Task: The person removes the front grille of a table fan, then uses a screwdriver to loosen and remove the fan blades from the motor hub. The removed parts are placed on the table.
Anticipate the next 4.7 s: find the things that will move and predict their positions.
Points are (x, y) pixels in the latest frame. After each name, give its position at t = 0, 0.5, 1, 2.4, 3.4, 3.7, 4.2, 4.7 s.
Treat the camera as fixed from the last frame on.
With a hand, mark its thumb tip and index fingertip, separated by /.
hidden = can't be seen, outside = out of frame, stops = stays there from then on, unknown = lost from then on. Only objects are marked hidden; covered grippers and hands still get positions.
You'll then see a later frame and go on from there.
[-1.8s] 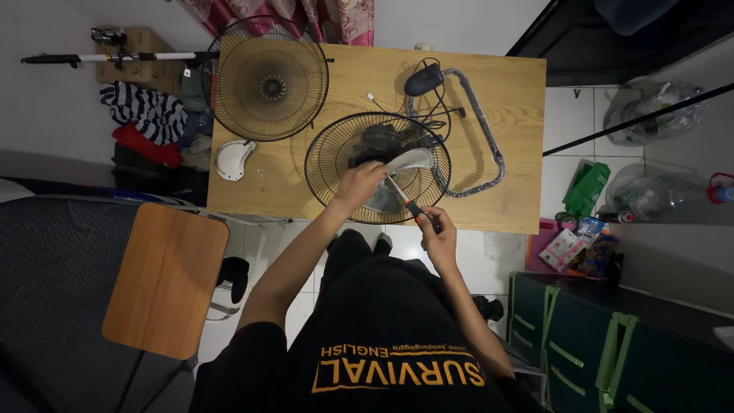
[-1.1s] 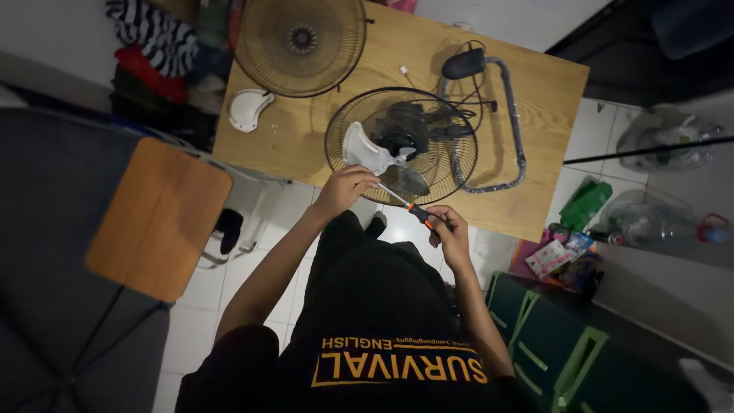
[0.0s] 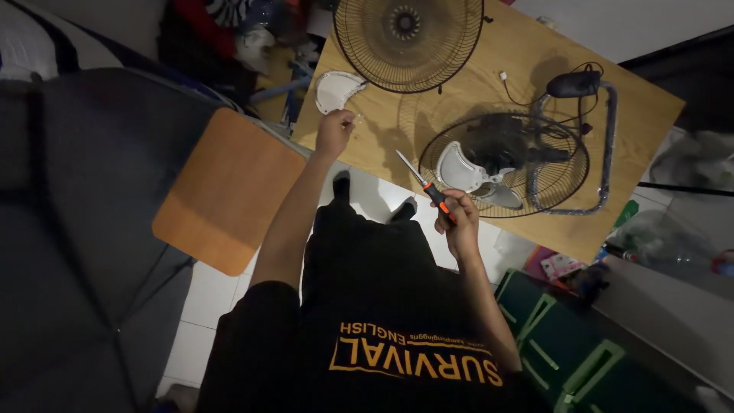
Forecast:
orange and black screwdriver: (429, 188) (418, 189) (425, 193) (540, 238) (530, 204) (531, 205) (549, 205) (548, 203)
white fan blade assembly: (476, 178) (476, 178) (476, 178) (536, 162) (512, 152) (514, 153) (520, 156) (529, 154)
left hand: (353, 124)/(353, 116) (359, 125)/(363, 114) (366, 124)/(364, 105) (535, 155)/(549, 136) (504, 156)/(507, 146) (508, 157)/(511, 144) (517, 161)/(509, 163) (530, 161)/(518, 162)
right hand: (450, 200)/(444, 193) (437, 206)/(434, 200) (441, 210)/(438, 202) (541, 261)/(549, 249) (530, 219)/(532, 207) (532, 221)/(532, 208) (570, 213)/(552, 217) (545, 226)/(556, 200)

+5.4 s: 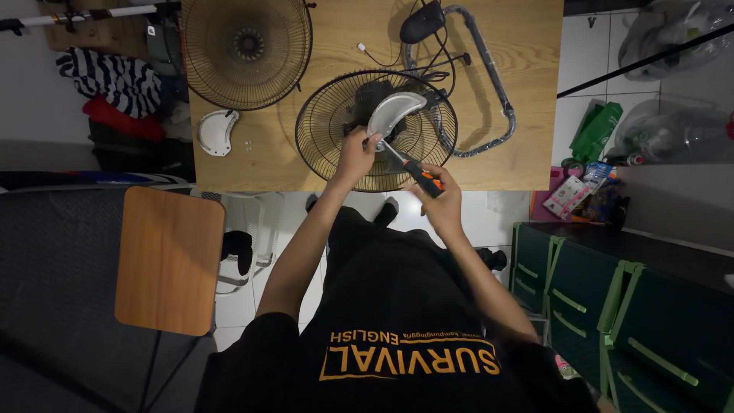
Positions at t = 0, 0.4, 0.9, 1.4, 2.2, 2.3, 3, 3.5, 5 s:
white fan blade assembly: (395, 124) (393, 123) (392, 123) (392, 121) (400, 130) (397, 126) (386, 122) (389, 119) (359, 156)
left hand: (379, 135)/(378, 134) (377, 136)/(375, 135) (377, 135)/(375, 132) (378, 134)/(376, 131) (384, 147)/(380, 138) (382, 147)/(383, 136) (381, 142)/(380, 131) (382, 142)/(383, 132) (343, 149)/(340, 143)
right hand: (411, 187)/(422, 171) (413, 182)/(429, 164) (430, 169)/(431, 154) (425, 174)/(441, 155) (429, 173)/(437, 160) (423, 178)/(439, 160) (418, 178)/(435, 161) (426, 178)/(438, 158) (439, 189)/(439, 178)

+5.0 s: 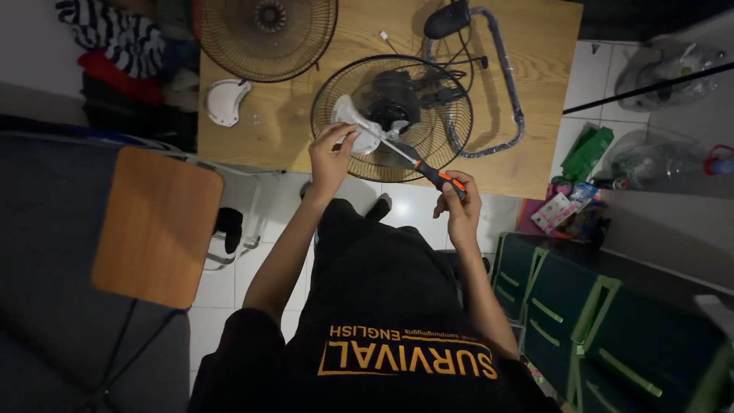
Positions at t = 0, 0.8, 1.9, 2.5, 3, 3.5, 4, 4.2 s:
orange and black screwdriver: (421, 168) (302, 169) (294, 172) (388, 186) (445, 224) (415, 173) (411, 155) (411, 154)
white fan blade assembly: (372, 132) (372, 132) (372, 132) (372, 132) (396, 137) (393, 112) stops
small silver screw: (358, 130) (219, 135) (242, 134) hidden hidden hidden hidden hidden
left hand: (356, 134)/(354, 127) (219, 140)/(216, 135) (243, 142)/(233, 141) (313, 143)/(308, 135) (420, 127)/(430, 124) (384, 123)/(382, 108) (381, 126)/(380, 116) (381, 128)/(380, 118)
right hand: (447, 185)/(447, 175) (329, 178)/(329, 170) (311, 186)/(314, 178) (397, 210)/(392, 202) (450, 241)/(444, 243) (415, 184)/(425, 177) (411, 166)/(422, 158) (411, 166)/(420, 159)

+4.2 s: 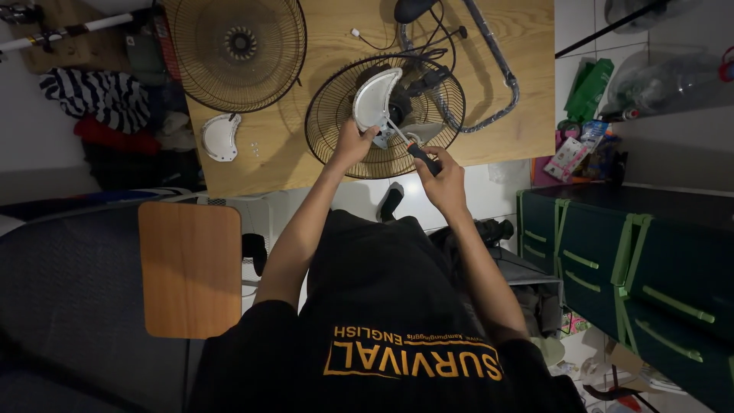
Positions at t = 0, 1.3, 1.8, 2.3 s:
orange and black screwdriver: (414, 149) (418, 147) (423, 138) (431, 135)
left hand: (378, 128)/(374, 119) (383, 128)/(379, 121) (391, 116)/(384, 113) (396, 112)/(388, 114)
right hand: (417, 161)/(424, 152) (425, 157)/(427, 155) (434, 147)/(433, 144) (443, 129)/(431, 136)

